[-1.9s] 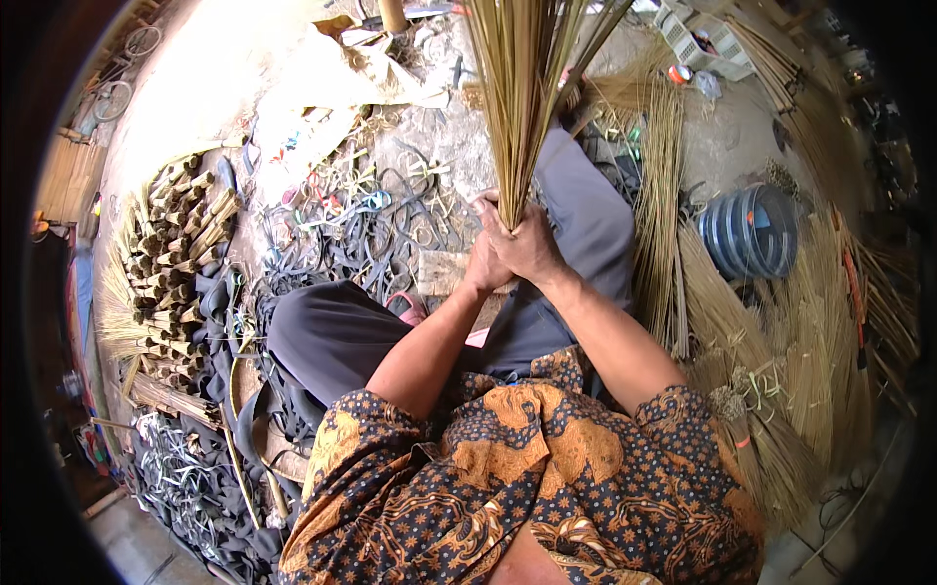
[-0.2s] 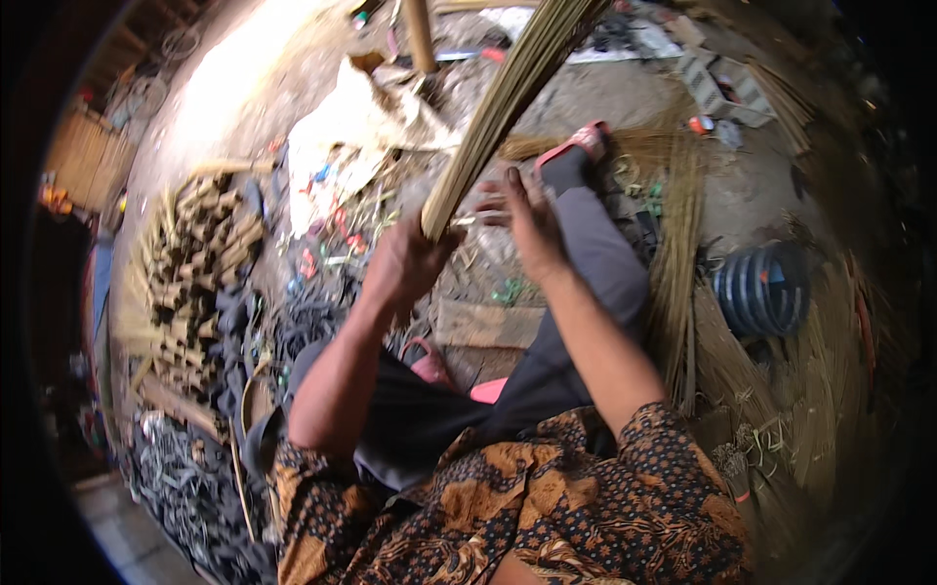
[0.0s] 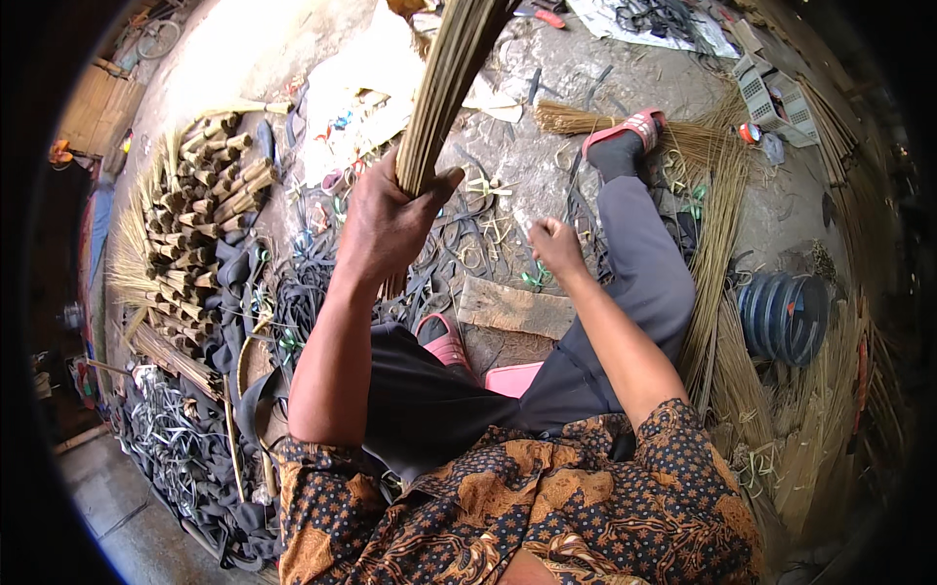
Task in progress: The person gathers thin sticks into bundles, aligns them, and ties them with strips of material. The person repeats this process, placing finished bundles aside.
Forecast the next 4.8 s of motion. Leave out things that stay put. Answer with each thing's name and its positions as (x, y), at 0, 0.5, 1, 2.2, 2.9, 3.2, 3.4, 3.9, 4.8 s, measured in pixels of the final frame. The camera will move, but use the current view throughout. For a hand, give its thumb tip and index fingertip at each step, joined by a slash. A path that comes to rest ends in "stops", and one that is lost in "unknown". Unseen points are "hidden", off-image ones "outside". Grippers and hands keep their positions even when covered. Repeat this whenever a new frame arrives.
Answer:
bundle of thin sticks: (444, 95) (382, 115) (387, 111) (591, 124) (690, 253) (665, 181) (637, 171) (595, 140) (694, 190)
black rubber strip: hidden hidden (516, 266) (493, 209) (545, 309) (530, 265) (519, 239) (511, 223) (532, 271)
left hand: (458, 178)/(433, 181) (391, 196)/(374, 182) (392, 181)/(375, 180) (483, 210)/(454, 160) (551, 362)/(541, 343) (545, 307)/(532, 281) (523, 260)/(504, 251) (501, 221)/(488, 213) (554, 313)/(528, 292)
right hand: (528, 223)/(527, 228) (484, 250)/(492, 245) (510, 265)/(515, 264) (515, 252)/(507, 259) (552, 272)/(557, 266) (551, 263)/(552, 245) (535, 247)/(543, 236) (530, 253)/(516, 259) (555, 267)/(553, 244)

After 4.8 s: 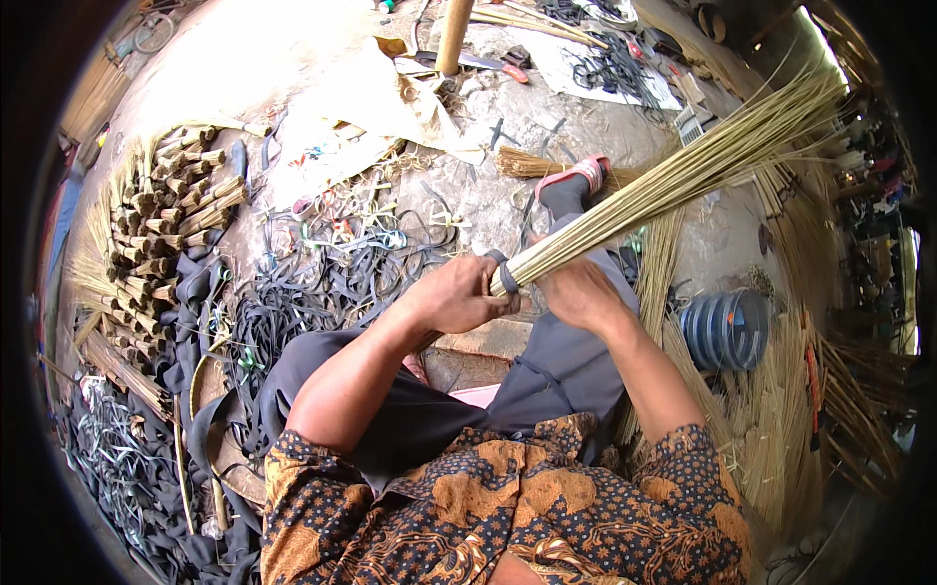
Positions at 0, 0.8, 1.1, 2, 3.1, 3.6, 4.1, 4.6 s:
bundle of thin sticks: (637, 203) (582, 193) (614, 194) (635, 210) (560, 118) (560, 117) (482, 106) (418, 32)
black rubber strip: (505, 275) (497, 264) (506, 259) (511, 264) (500, 209) (502, 211) (507, 245) (512, 263)
left hand: (526, 308)/(500, 295) (508, 281)/(488, 269) (508, 269)/(480, 266) (521, 281)/(497, 276) (508, 214)/(504, 218) (508, 221)/(506, 223) (534, 198)/(517, 192) (520, 156)/(505, 181)
right hand: (526, 271)/(523, 252) (526, 294)/(517, 312) (542, 280)/(531, 301) (537, 289)/(534, 268) (522, 237)/(532, 228) (525, 222)/(535, 209) (475, 307)/(483, 303) (485, 321)/(495, 309)

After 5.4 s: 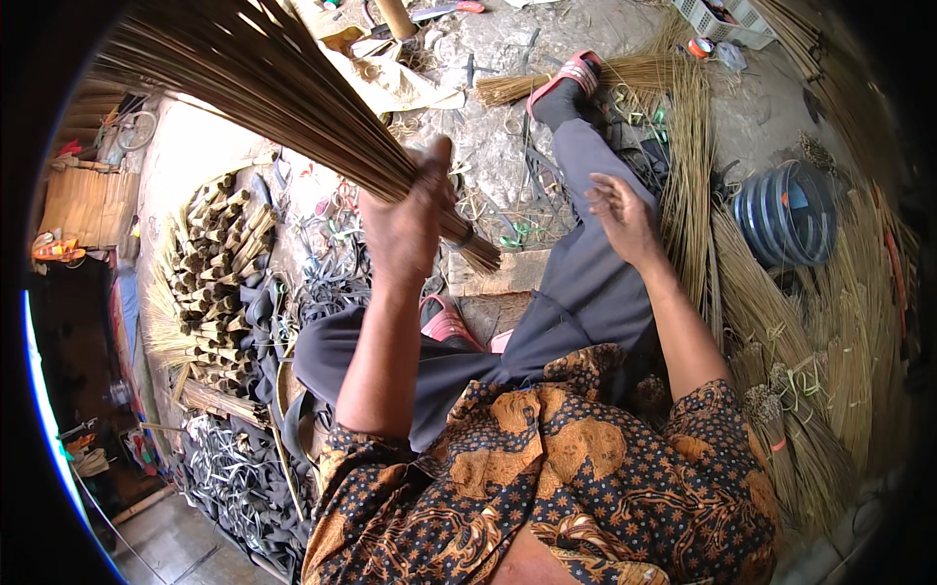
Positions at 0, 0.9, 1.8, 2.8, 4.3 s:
bundle of thin sticks: (315, 117) (256, 167) hidden hidden hidden
bundle of thin sticks: hidden hidden hidden (737, 519) (729, 125)
left hand: (441, 164)/(437, 185) (383, 212)/(386, 217) (366, 141)/(374, 143) (422, 130)/(423, 135) (662, 210)/(666, 186)
right hand: (588, 195)/(590, 180) (604, 210)/(608, 211) (701, 278)/(713, 276) (737, 500)/(723, 513) (681, 342)/(674, 310)

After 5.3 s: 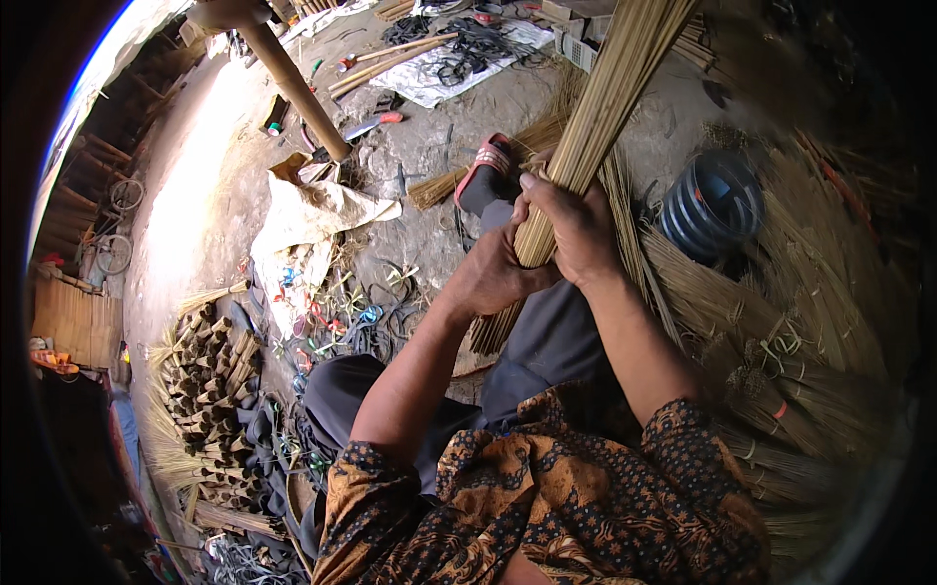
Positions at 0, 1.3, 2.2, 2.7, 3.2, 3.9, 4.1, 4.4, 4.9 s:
bundle of thin sticks: (586, 139) (453, 264) (457, 280) (448, 276) (413, 259) (509, 198) (464, 183) (425, 211) (414, 215)
loose bunch of thin sticks: hidden hidden (478, 279) (483, 275) (612, 185) (614, 227) stops
left hand: (556, 282)/(539, 218) (481, 320)/(478, 332) (477, 324)/(479, 329) (470, 322)/(472, 329) (444, 300)/(441, 312) (509, 323)/(498, 318) (484, 295)/(474, 279) (474, 305)/(468, 292) (479, 312)/(481, 307)
right hand: (532, 177)/(537, 161) (456, 309)/(472, 317) (473, 313)/(494, 311) (473, 307)/(489, 304) (601, 226)/(611, 233) (515, 175)/(507, 166) (415, 227)/(413, 227) (421, 291)/(413, 278) (416, 297)/(409, 284)

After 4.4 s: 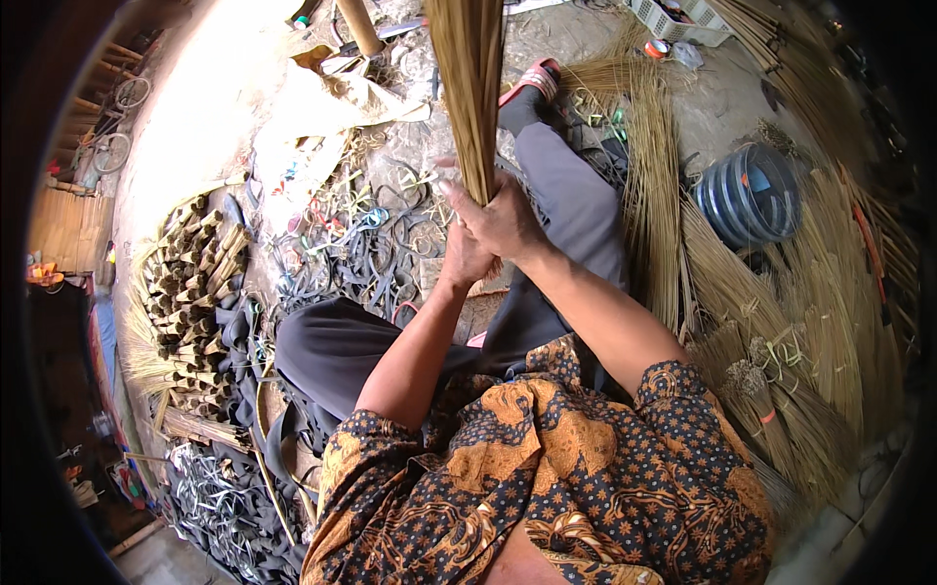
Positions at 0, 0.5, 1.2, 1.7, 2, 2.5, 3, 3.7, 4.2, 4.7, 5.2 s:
bundle of thin sticks: (471, 110) (454, 114) (457, 112) (498, 109) (530, 103) (561, 95) (546, 76) (318, 114) (250, 179) (258, 181) (251, 170)
left hand: (501, 224)/(496, 209) (498, 234)/(502, 229) (508, 240)/(507, 224) (515, 244)/(514, 234) (522, 247)/(515, 240) (540, 240)/(522, 232) (529, 249)/(515, 241) (348, 174)/(336, 191) (289, 202)/(272, 226) (289, 203)/(281, 218) (287, 193)/(280, 211)
right hand: (452, 195)/(444, 179) (441, 202)/(436, 186) (453, 203)/(447, 196) (467, 212)/(458, 200) (474, 178)/(468, 177) (504, 160)/(494, 158) (496, 146)/(482, 148) (455, 192)/(461, 197) (432, 232)/(431, 224) (438, 209)/(439, 205) (393, 224)/(393, 216)

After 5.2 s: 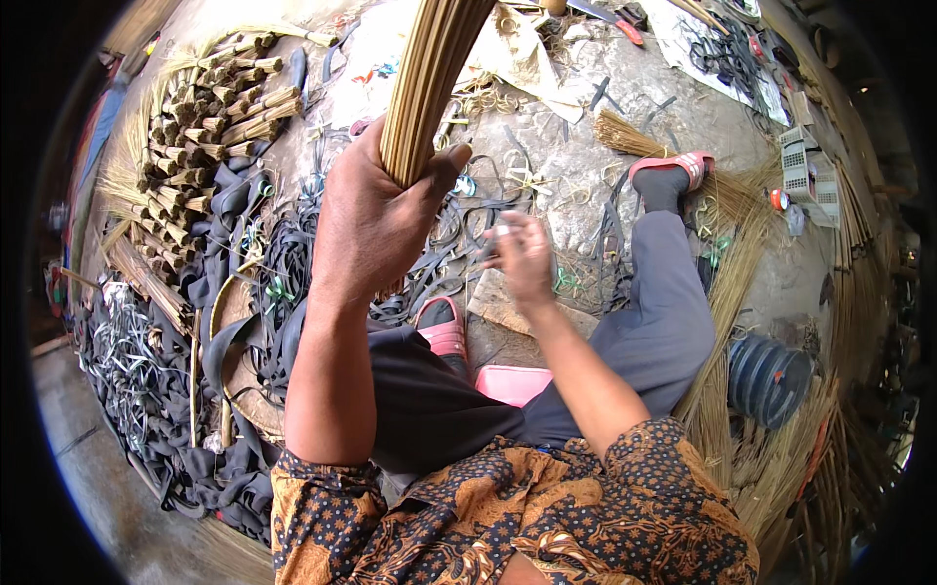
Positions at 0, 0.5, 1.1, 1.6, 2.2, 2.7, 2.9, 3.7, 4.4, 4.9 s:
bundle of thin sticks: (425, 80) (380, 82) (402, 80) (477, 81) (620, 80) (686, 155) (692, 172) (745, 304) (715, 227) (702, 173)
black rubber strip: hidden hidden hidden (591, 283) (527, 337) (566, 227) (573, 232) (592, 326) (569, 234) (574, 241)
left hand: (463, 160)/(428, 169) (428, 163)/(389, 183) (436, 163)/(404, 174) (488, 154)/(456, 150) (513, 183)/(484, 169) (545, 211)/(522, 201) (539, 216)/(539, 163) (593, 390)/(570, 369) (568, 269)/(561, 257) (574, 229)/(558, 215)
right hand: (501, 228)/(501, 216) (505, 218)/(510, 222) (543, 225)/(542, 228) (564, 292)/(563, 285) (577, 326)/(556, 309) (589, 292)/(563, 293) (597, 297)/(573, 297) (611, 282)/(615, 277) (573, 242)/(581, 242) (574, 305)/(577, 311)

